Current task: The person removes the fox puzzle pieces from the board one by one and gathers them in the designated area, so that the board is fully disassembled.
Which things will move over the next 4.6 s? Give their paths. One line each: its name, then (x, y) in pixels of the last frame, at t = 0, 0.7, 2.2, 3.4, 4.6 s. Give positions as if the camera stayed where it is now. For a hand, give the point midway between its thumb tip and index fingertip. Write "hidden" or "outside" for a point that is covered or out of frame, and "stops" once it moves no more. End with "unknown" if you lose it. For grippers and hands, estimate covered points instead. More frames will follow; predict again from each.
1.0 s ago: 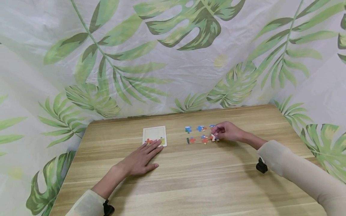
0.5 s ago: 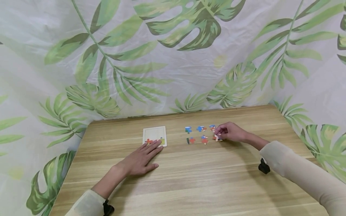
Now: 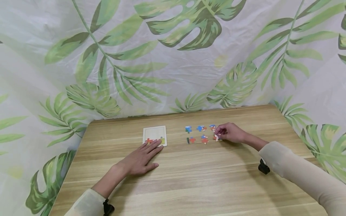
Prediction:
right hand: (210, 136) (210, 137) (175, 133) (151, 134) (143, 138)

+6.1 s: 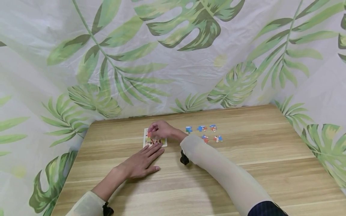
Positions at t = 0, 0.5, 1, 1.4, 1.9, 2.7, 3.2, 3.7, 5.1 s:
yellow and orange corner puzzle piece: (150, 138) (156, 134) (165, 136) (175, 140) (189, 148) (195, 153) stops
right hand: (144, 134) (151, 129) (160, 132) (169, 135) (182, 144) (189, 148) (189, 148) (189, 149) (166, 138)

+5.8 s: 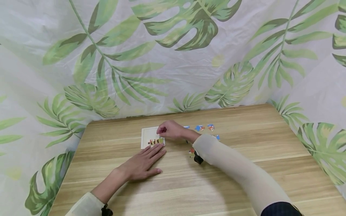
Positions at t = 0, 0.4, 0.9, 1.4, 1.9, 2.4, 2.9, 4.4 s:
yellow puzzle piece with dark fox legs: (154, 142) (154, 142) (154, 142) (154, 142) (153, 142) (153, 142) (153, 142) (173, 138)
right hand: (153, 134) (150, 135) (148, 136) (147, 137) (146, 139) (146, 139) (146, 139) (165, 134)

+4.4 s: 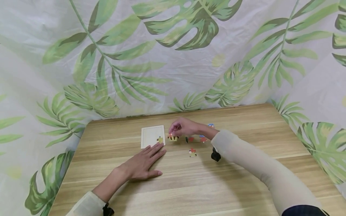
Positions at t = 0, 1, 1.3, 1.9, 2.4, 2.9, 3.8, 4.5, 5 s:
yellow puzzle piece with dark fox legs: (173, 137) (201, 148) (203, 150) stops
right hand: (165, 134) (192, 144) (195, 145) (196, 148) (195, 147) (184, 143) (164, 135) (154, 135) (154, 137)

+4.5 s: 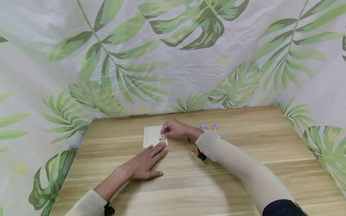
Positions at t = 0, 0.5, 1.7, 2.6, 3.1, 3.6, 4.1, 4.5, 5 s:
yellow-green corner puzzle piece: (163, 140) (162, 140) (162, 140) (171, 136) (184, 140) (197, 143) (210, 146) (219, 149) (223, 150)
right hand: (157, 135) (157, 137) (157, 137) (165, 132) (177, 135) (189, 138) (202, 142) (211, 145) (215, 147)

